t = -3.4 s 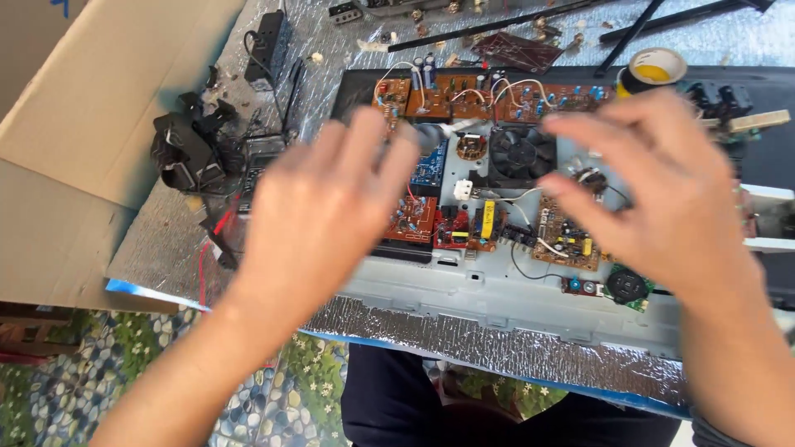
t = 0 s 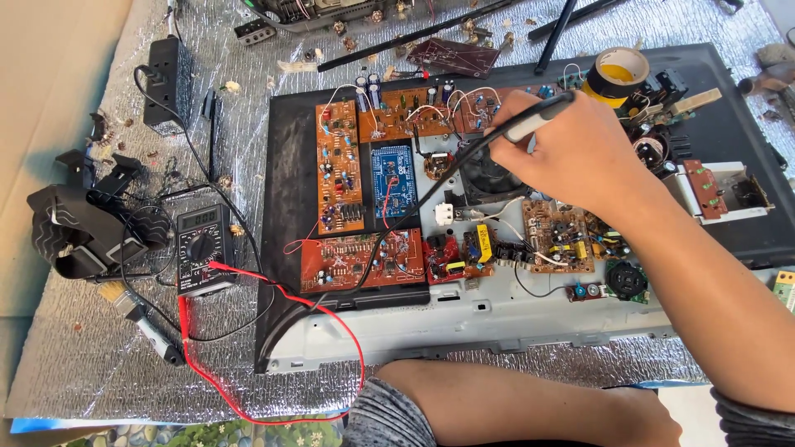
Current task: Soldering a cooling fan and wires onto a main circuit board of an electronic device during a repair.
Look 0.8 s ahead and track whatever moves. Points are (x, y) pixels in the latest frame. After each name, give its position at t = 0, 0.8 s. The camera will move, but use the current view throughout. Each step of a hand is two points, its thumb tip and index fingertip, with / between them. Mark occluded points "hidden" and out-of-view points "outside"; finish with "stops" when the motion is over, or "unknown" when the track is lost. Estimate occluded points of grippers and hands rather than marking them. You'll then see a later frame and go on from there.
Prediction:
right hand: (502, 140)/(506, 130) (490, 144)/(517, 166)

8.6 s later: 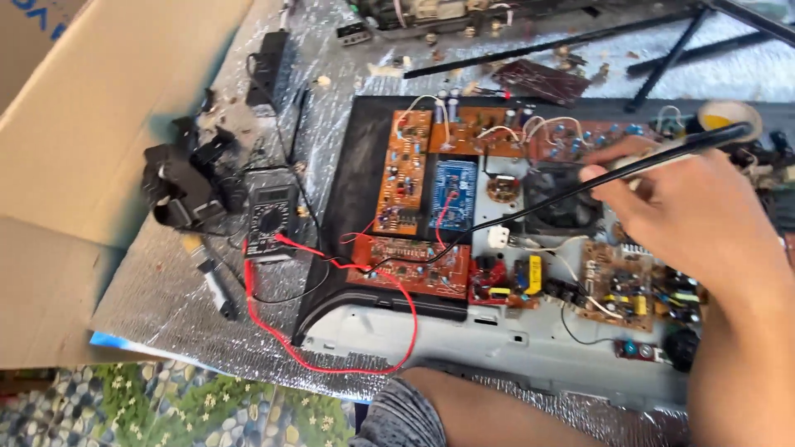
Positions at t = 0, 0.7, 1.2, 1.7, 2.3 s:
white and gray soldering iron: (665, 166) (641, 157) (646, 158) (652, 135) (651, 143)
right hand: (597, 181)/(647, 212) (591, 177)/(607, 191) (595, 176)/(612, 196) (599, 159)/(646, 195) (602, 161)/(622, 183)

